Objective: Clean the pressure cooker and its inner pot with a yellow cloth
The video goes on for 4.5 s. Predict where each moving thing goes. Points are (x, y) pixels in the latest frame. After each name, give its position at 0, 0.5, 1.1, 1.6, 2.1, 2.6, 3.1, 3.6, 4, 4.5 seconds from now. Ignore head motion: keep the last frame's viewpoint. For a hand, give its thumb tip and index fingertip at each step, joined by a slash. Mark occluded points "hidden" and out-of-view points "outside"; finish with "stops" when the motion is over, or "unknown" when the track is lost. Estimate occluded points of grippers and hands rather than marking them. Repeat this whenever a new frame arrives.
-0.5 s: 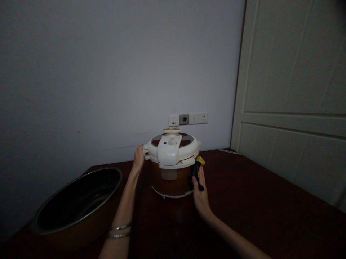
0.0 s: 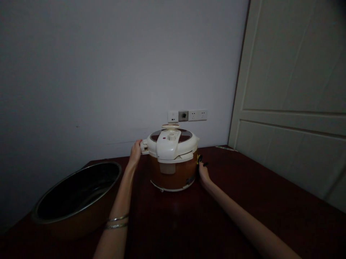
yellow cloth with black trim: (200, 161) (200, 156) (198, 152) (174, 183) (151, 163) (151, 161) (169, 183) (190, 174) (200, 159) hidden
right hand: (199, 159)/(193, 161) (196, 151)/(191, 153) (197, 158)/(201, 148) (180, 195)/(171, 188) (144, 179)/(143, 173) (144, 176)/(143, 166) (174, 195)/(164, 194) (194, 185)/(186, 183) (197, 162)/(196, 155) unknown

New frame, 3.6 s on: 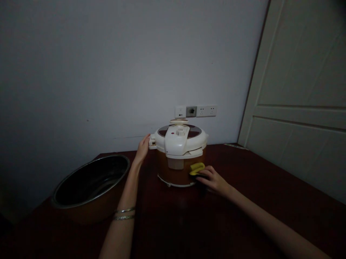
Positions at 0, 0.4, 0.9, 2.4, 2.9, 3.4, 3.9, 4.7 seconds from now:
yellow cloth with black trim: (197, 170) (209, 156) hidden (157, 175) (164, 181) (179, 191) (153, 143) (152, 161)
right hand: (203, 182)/(194, 180) (206, 159)/(204, 152) unknown

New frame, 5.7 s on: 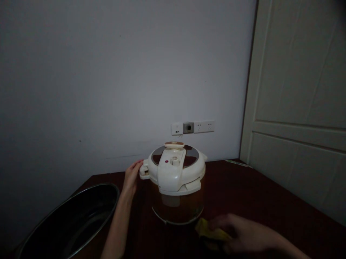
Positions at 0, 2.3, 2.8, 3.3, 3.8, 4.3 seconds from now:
yellow cloth with black trim: (213, 232) hidden (204, 226) (204, 226) (203, 245) (201, 216)
left hand: (144, 163)/(143, 160) (161, 175)/(160, 183) (162, 175)/(166, 183) (158, 180)/(164, 183) (152, 208)/(151, 200) (144, 206)/(145, 204)

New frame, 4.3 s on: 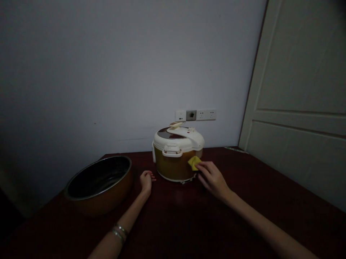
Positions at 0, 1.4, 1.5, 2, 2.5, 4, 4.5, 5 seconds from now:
yellow cloth with black trim: (195, 163) (187, 187) (190, 186) (192, 186) (168, 183) (157, 161) (164, 163) (189, 163)
left hand: (150, 174)/(151, 173) (152, 176)/(154, 174) (153, 176)/(154, 174) (154, 177)/(155, 175) (152, 176)/(154, 174) (158, 161)/(154, 156) (164, 165)/(157, 159) (187, 174)/(195, 165)
right hand: (200, 173)/(194, 166) (191, 192)/(184, 188) (195, 190)/(188, 186) (196, 189)/(190, 185) (168, 189)/(164, 185) (194, 198)/(187, 197) (195, 199)/(188, 200) (196, 199)/(189, 201)

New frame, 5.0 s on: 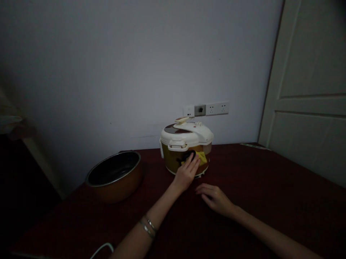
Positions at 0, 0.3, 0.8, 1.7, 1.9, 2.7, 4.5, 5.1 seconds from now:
white and gold pressure cooker: (187, 147) (187, 147) (187, 147) (187, 147) (183, 146) (182, 149) (177, 149) (176, 147)
yellow cloth with black trim: (195, 158) (195, 161) (176, 179) (177, 175) stops
left hand: (193, 169)/(202, 160) (192, 170)/(203, 166) (169, 191)/(181, 185) (172, 117)/(171, 121) unknown
right hand: (203, 195)/(196, 197) (203, 196)/(196, 198) (202, 197)/(196, 201) (207, 139)/(210, 142) (207, 138)/(206, 143) (206, 136)/(204, 140) (204, 128)/(201, 134) (199, 129)/(201, 130)

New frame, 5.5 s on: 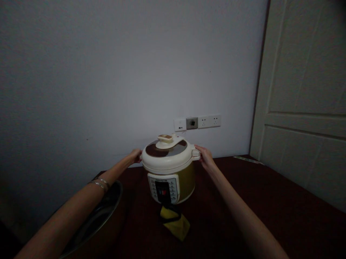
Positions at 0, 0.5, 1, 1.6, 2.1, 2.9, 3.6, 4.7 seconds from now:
yellow cloth with black trim: (175, 222) (175, 222) (171, 222) (198, 171) (197, 166) (197, 175) (202, 182) hidden
right hand: (194, 145)/(195, 148) (194, 143)/(197, 147) (176, 231)/(174, 215) (198, 174)/(201, 167) (197, 164)/(199, 161) (197, 171)/(199, 168) (203, 181)/(201, 176) (207, 237)/(192, 214)

